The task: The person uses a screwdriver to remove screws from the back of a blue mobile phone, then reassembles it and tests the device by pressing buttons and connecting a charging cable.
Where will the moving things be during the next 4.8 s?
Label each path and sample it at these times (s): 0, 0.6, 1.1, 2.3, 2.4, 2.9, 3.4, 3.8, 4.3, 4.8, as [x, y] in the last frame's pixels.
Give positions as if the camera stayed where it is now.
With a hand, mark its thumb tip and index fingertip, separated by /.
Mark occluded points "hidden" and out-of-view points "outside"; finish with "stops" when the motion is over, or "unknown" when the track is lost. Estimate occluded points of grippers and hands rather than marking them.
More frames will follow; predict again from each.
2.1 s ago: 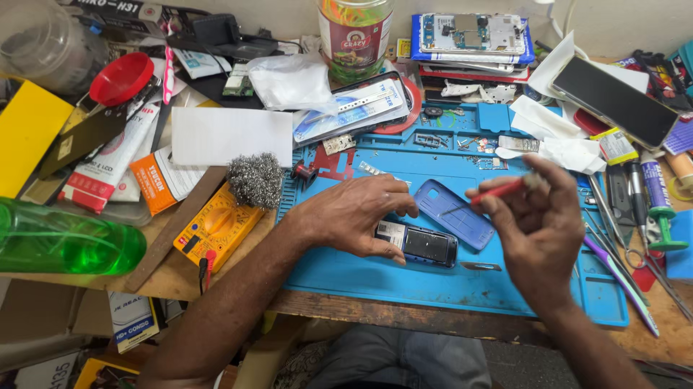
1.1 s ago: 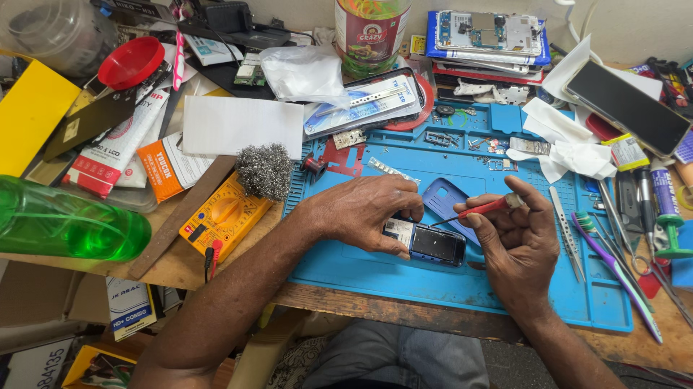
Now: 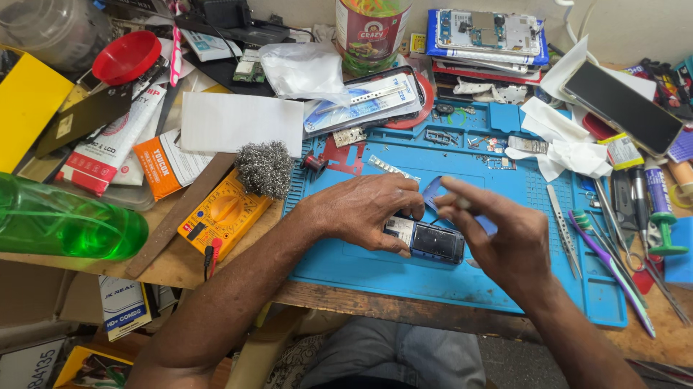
red-handled screwdriver: [453, 206] [449, 210] [445, 208] [425, 126] [416, 127] [413, 125] [480, 230] [482, 247] [478, 248] [488, 256]
left hand: [403, 260]/[411, 220] [406, 258]/[415, 219] [380, 256]/[393, 212] [387, 190]/[380, 151] [369, 127]/[353, 106] [359, 107]/[345, 91] [403, 227]/[409, 215] [402, 240]/[411, 226] [397, 290]/[415, 262] [403, 290]/[419, 256]
right hand: [446, 213]/[445, 179] [437, 214]/[447, 185] [437, 211]/[449, 182] [421, 128]/[431, 86] [410, 125]/[418, 86] [410, 123]/[419, 83] [482, 229]/[506, 196] [485, 248]/[505, 221] [482, 248]/[501, 223] [491, 256]/[518, 233]

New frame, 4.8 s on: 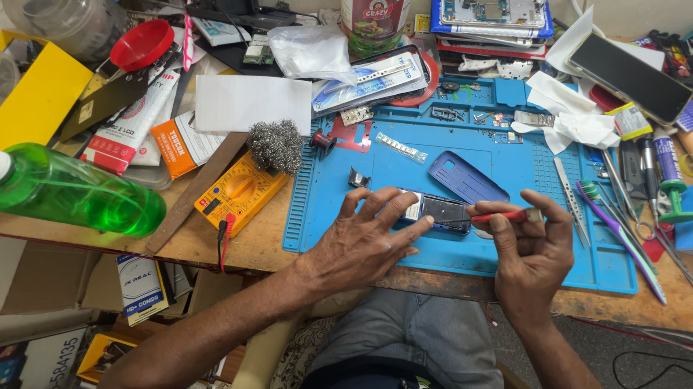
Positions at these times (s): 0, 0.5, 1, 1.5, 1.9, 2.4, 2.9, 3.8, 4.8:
blue keypad mobile phone: [433, 212] [430, 211] [419, 210] [419, 210] [417, 209] [415, 209] [419, 210] [430, 206] [436, 204]
red-handled screwdriver: [494, 217] [482, 225] hidden hidden hidden hidden hidden [579, 200] [579, 200]
blue phone back cover: [468, 180] [468, 180] [468, 180] [468, 180] [468, 180] [468, 180] [468, 180] [470, 175] [437, 195]
left hand: [412, 255]/[427, 221] [401, 229]/[408, 185] [399, 230]/[408, 188] [397, 228]/[406, 191] [397, 228]/[407, 191] [397, 229]/[406, 192] [394, 230]/[406, 193] [401, 219]/[419, 177] [411, 196]/[421, 160]
right hand: [497, 217]/[523, 193] [481, 230]/[502, 205] [432, 224]/[435, 195] [432, 222]/[439, 196] [439, 230]/[426, 206] [436, 232]/[426, 207] [441, 227]/[436, 191] [495, 215]/[498, 189] [465, 216]/[461, 191]

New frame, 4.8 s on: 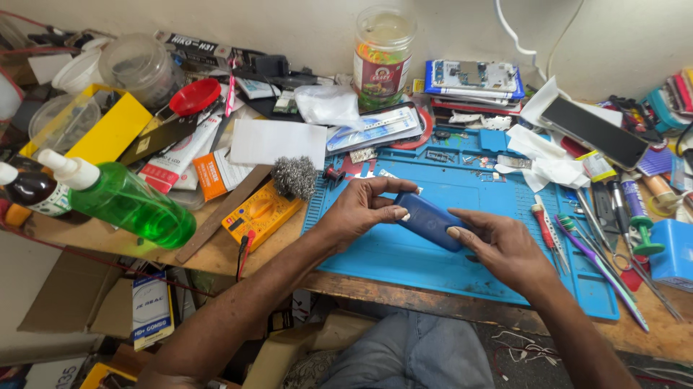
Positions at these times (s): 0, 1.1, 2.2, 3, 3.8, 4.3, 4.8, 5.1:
blue keypad mobile phone: [429, 227] [476, 158] [461, 137] stops
left hand: [405, 214]/[414, 187] [466, 135]/[472, 127] [448, 150]/[453, 116] [448, 158]/[457, 115] [446, 154]/[453, 117] stops
right hand: [453, 236]/[450, 217] [490, 177]/[470, 163] [472, 157]/[458, 141] [479, 163]/[463, 142] [461, 167]/[463, 138] [451, 178]/[460, 137] [458, 177]/[467, 136] [476, 165]/[467, 132]

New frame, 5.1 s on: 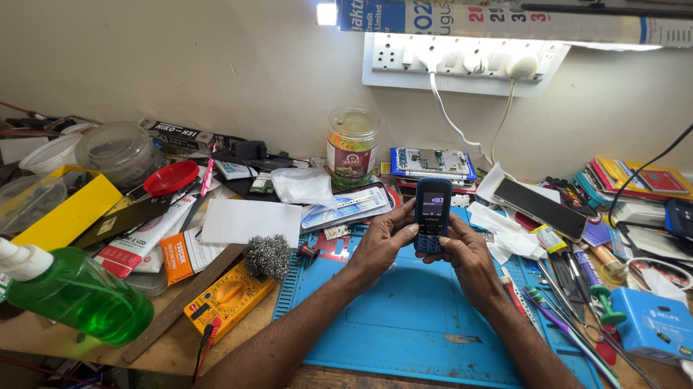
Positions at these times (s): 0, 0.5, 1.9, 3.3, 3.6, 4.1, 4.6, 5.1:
left hand: [416, 228]/[420, 195] [417, 236]/[422, 198] [423, 246]/[423, 197] [424, 241]/[421, 200] stops

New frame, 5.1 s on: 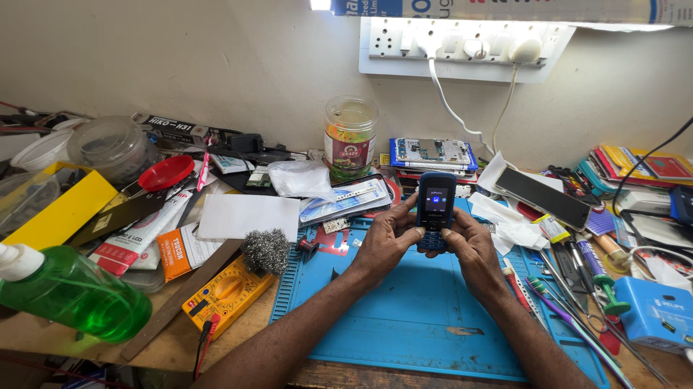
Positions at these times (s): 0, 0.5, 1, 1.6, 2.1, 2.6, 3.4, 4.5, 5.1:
right hand: [445, 232]/[434, 210] [442, 235]/[432, 211] [443, 234]/[434, 212] [445, 235]/[432, 212] [441, 246]/[429, 208] [439, 244]/[434, 205] [437, 238]/[433, 204] [438, 234]/[436, 208] [447, 235]/[436, 205]

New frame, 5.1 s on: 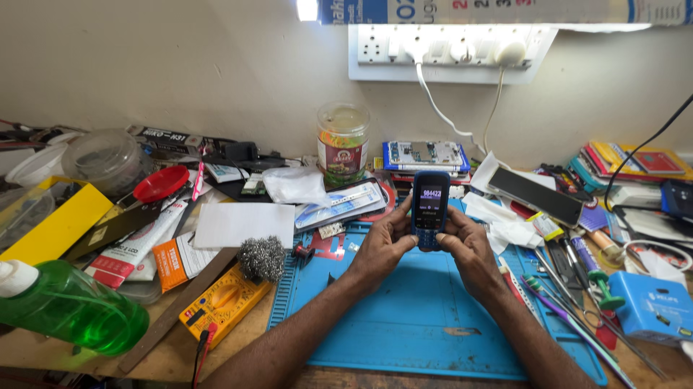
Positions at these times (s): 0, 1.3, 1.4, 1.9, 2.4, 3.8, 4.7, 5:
blue keypad mobile phone: [430, 210] [426, 209] [426, 209] [427, 209] [424, 210] [424, 220] [437, 221] [439, 226]
left hand: [415, 241]/[413, 191] [412, 240]/[413, 191] [413, 239]/[413, 191] [415, 232]/[414, 190] [412, 228]/[414, 191] [410, 221]/[419, 211] [424, 217]/[433, 211] [423, 223]/[432, 216]
right hand: [440, 237]/[428, 207] [437, 246]/[428, 209] [436, 245]/[428, 209] [433, 244]/[428, 208] [431, 244]/[427, 207] [443, 200]/[434, 193] [457, 200]/[446, 195] [459, 197]/[448, 193]

